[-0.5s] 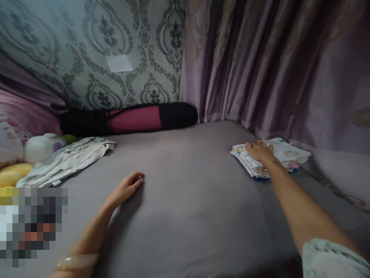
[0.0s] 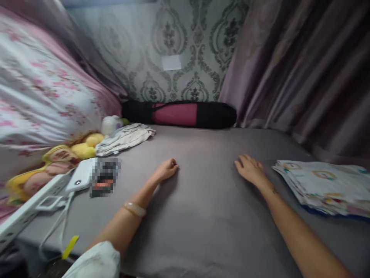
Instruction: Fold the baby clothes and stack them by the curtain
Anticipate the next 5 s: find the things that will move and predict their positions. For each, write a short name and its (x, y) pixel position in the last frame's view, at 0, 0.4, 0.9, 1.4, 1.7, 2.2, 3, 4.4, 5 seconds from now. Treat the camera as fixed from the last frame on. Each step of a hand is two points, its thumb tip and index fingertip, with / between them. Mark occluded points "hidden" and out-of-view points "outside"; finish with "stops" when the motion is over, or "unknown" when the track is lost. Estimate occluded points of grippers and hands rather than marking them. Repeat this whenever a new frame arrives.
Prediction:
white patterned long-sleeve baby shirt: (130, 137) (130, 137) (130, 137) (131, 135) (132, 135) (145, 132) (166, 150) (205, 170) (202, 173)
left hand: (177, 166)/(176, 166) (171, 161)/(171, 164) (123, 144)/(125, 144) (120, 147)/(121, 146) (120, 138)/(120, 135) (147, 130)/(144, 127) (196, 160)/(201, 157) (186, 163)/(184, 159) (187, 164)/(179, 165)
right hand: (237, 162)/(239, 159) (187, 170)/(188, 163) (187, 170)/(187, 162) (187, 170)/(187, 162) (187, 170)/(187, 162) (187, 170)/(187, 162) (196, 160)/(196, 153) (221, 157)/(221, 157) (218, 164)/(214, 165)

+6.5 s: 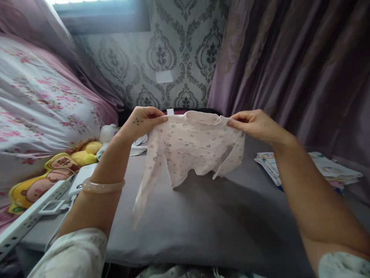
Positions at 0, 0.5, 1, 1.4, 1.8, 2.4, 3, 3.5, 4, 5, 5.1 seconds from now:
white patterned long-sleeve baby shirt: (195, 147) (199, 134) (198, 133) (199, 129) (200, 131) (192, 178) (192, 179) (191, 170) (191, 170) (196, 169) (196, 169)
right hand: (228, 123)/(227, 125) (225, 109)/(224, 112) (222, 107)/(222, 111) (223, 103)/(223, 108) (232, 101)/(228, 105) (217, 136)/(217, 141) (206, 149)/(207, 152) (204, 145)/(206, 148) (200, 144)/(201, 146) (231, 160)/(233, 164) (234, 168)/(238, 172)

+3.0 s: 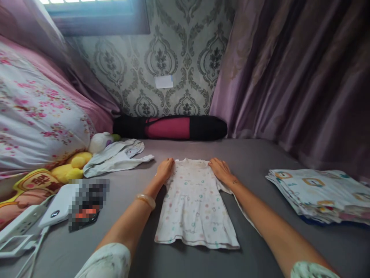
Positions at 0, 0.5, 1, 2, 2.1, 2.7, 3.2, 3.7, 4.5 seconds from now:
white patterned long-sleeve baby shirt: (194, 201) (191, 188) (192, 188) (198, 187) (198, 187) (198, 187) (192, 186) stops
left hand: (173, 163)/(174, 164) (175, 156)/(175, 157) (183, 156)/(180, 157) (191, 160)/(193, 158) (199, 163)/(202, 161) (210, 167)/(215, 165) (217, 170)/(216, 164) (221, 176)/(218, 165) (222, 176)/(218, 165)
right hand: (209, 164)/(210, 166) (207, 158)/(208, 160) (202, 157)/(202, 158) (238, 177)/(241, 182) (242, 187)/(247, 192) (252, 195)/(253, 195) (262, 172)/(261, 171) (242, 173)/(239, 170) (243, 180)/(246, 174)

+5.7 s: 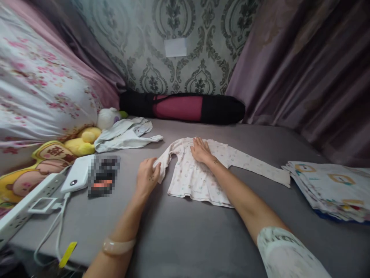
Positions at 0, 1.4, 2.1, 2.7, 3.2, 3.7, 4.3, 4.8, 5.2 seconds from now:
right hand: (193, 147)/(195, 139) (184, 146)/(188, 140) (177, 143)/(175, 143) (181, 140)/(178, 140) (180, 140)/(176, 141) (168, 148)/(173, 141) (162, 151)/(162, 144) (185, 143)/(189, 138) (190, 144)/(195, 138)

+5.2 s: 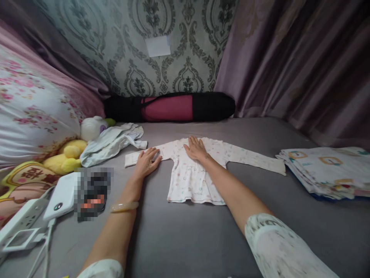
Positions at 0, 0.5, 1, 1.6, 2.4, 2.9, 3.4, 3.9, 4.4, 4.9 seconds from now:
white patterned long-sleeve baby shirt: (197, 169) (197, 169) (197, 169) (201, 169) (201, 170) (206, 172) (201, 170) stops
left hand: (161, 157)/(160, 151) (161, 157)/(159, 152) (155, 155)/(153, 156) (175, 185)/(169, 190) (174, 187)/(173, 183) (194, 189)/(194, 187) (246, 207)/(241, 204) (237, 197)/(242, 197) (233, 192)/(234, 191) (207, 173)/(203, 170)
right hand: (185, 144)/(189, 138) (204, 146)/(209, 138) (230, 163)/(227, 166) (233, 189)/(235, 193) (234, 193)/(229, 190) (236, 180)/(233, 181) (232, 161)/(228, 161) (234, 160)/(229, 160) (227, 158)/(222, 156) (208, 164)/(212, 154)

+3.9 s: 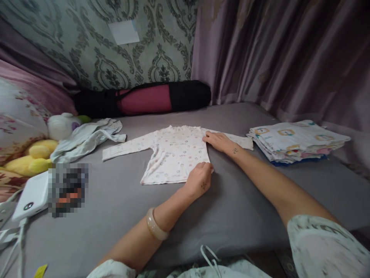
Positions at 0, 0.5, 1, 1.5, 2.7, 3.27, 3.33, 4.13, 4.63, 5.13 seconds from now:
left hand: (209, 171)/(214, 172) (205, 167)/(207, 167) (183, 156)/(181, 154) (152, 148)/(150, 150) (168, 148)/(166, 142) (176, 163)/(172, 152) (176, 164)/(172, 152) (177, 165)/(177, 160) (202, 157)/(202, 153) (201, 157)/(203, 153)
right hand: (208, 141)/(205, 142) (202, 141)/(199, 140) (186, 149)/(190, 139) (165, 152)/(165, 145) (171, 148)/(174, 140) (180, 161)/(181, 150) (181, 162)/(181, 150) (194, 156)/(191, 155) (246, 138)/(243, 140) (241, 136)/(240, 136)

